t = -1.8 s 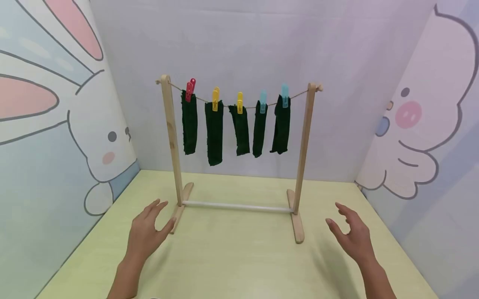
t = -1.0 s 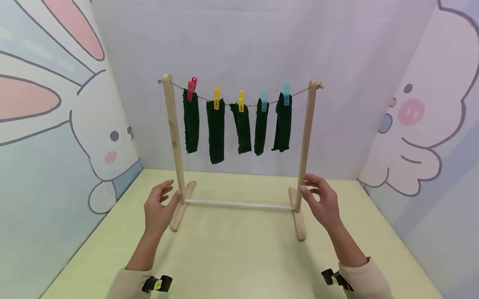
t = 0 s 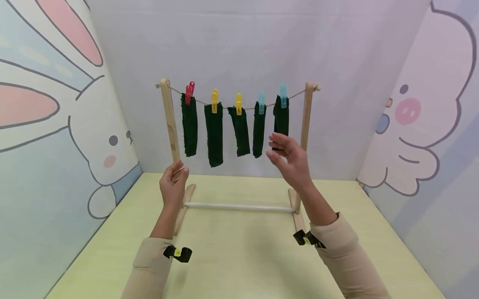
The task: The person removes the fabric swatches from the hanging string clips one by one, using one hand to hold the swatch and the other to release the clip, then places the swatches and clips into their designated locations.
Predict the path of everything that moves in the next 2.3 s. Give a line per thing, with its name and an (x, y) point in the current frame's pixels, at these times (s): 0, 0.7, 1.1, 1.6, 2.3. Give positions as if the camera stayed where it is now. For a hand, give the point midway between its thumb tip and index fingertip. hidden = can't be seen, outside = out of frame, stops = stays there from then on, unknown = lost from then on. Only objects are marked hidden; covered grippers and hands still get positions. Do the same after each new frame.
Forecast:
left hand: (181, 165) (189, 158) (188, 155) (184, 150) (177, 157)
right hand: (272, 144) (252, 126) (240, 116) (232, 103) (206, 89)

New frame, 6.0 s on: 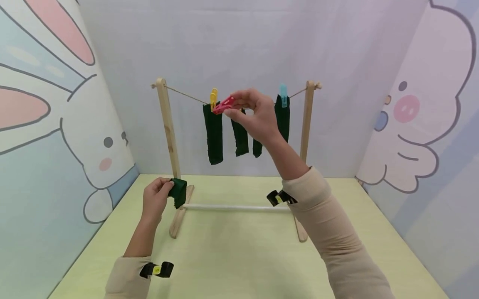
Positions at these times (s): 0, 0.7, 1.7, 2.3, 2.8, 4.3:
dark green fabric swatch: (179, 190) (181, 198) (186, 213) (186, 224) (185, 230) (186, 234)
red clothespin: (224, 105) (253, 129) (290, 158) (301, 173) (310, 184) (320, 202)
left hand: (169, 184) (171, 197) (178, 215) (176, 228) (172, 238) (172, 255)
right hand: (228, 102) (260, 126) (296, 158) (309, 173) (316, 183) (328, 205)

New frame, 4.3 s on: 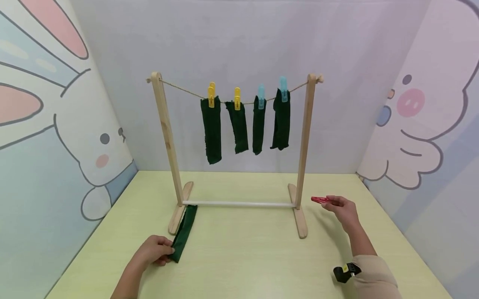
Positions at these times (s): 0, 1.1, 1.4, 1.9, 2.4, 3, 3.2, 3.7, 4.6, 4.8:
red clothespin: (320, 200) (317, 208) stops
left hand: (171, 253) (171, 243) (179, 237) (188, 228) (193, 217) (197, 205) (198, 200) (199, 191) (201, 176) (201, 172)
right hand: (328, 202) (324, 213) (325, 215) (327, 209) (327, 196) (322, 185) (320, 181) (313, 172) (296, 157) (291, 153)

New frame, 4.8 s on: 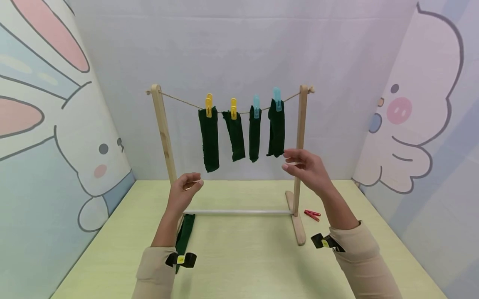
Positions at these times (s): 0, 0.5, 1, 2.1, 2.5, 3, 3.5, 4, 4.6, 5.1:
yellow clothespin: (209, 105) (209, 105) (209, 105) (209, 105) (209, 105) (210, 105) (210, 107) (211, 111) (215, 109) (219, 102)
left hand: (199, 180) (199, 170) (201, 162) (204, 162) (202, 163) (202, 164) (202, 165) (201, 165) (202, 167) (203, 171)
right hand: (286, 159) (276, 150) (265, 141) (229, 123) (217, 111) (209, 102) (205, 106) (209, 106) (216, 101) (222, 96)

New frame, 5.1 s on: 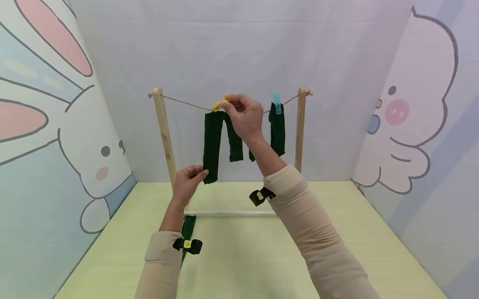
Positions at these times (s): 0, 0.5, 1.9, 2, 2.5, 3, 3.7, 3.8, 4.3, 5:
wide dark green fabric swatch: (213, 147) (204, 163) (205, 204) (206, 205) (205, 219) (204, 230) (205, 237) (204, 238) (201, 242) (200, 243)
yellow clothespin: (220, 105) (231, 101) (266, 145) (270, 147) (282, 163) (292, 174) (307, 187) (309, 188) (313, 195) (322, 206)
left hand: (204, 172) (203, 180) (200, 200) (199, 202) (200, 219) (197, 231) (193, 245) (192, 248) (188, 259) (183, 263)
right hand: (223, 98) (236, 98) (272, 143) (275, 145) (288, 162) (299, 174) (313, 187) (315, 189) (320, 194) (331, 207)

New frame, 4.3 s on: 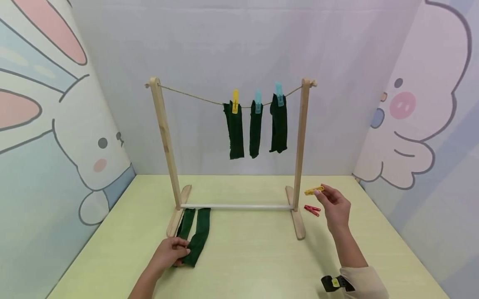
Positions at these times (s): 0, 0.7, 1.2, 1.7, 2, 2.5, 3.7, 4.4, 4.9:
yellow clothespin: (314, 190) (323, 201) (331, 208) (334, 215) (332, 216) (327, 216) stops
left hand: (187, 253) (182, 257) (183, 253) (190, 246) (195, 238) (202, 224) (218, 188) (225, 169) (232, 155)
right hand: (321, 190) (332, 203) (338, 212) (342, 220) (340, 220) (337, 221) (318, 192) (300, 166) (288, 142)

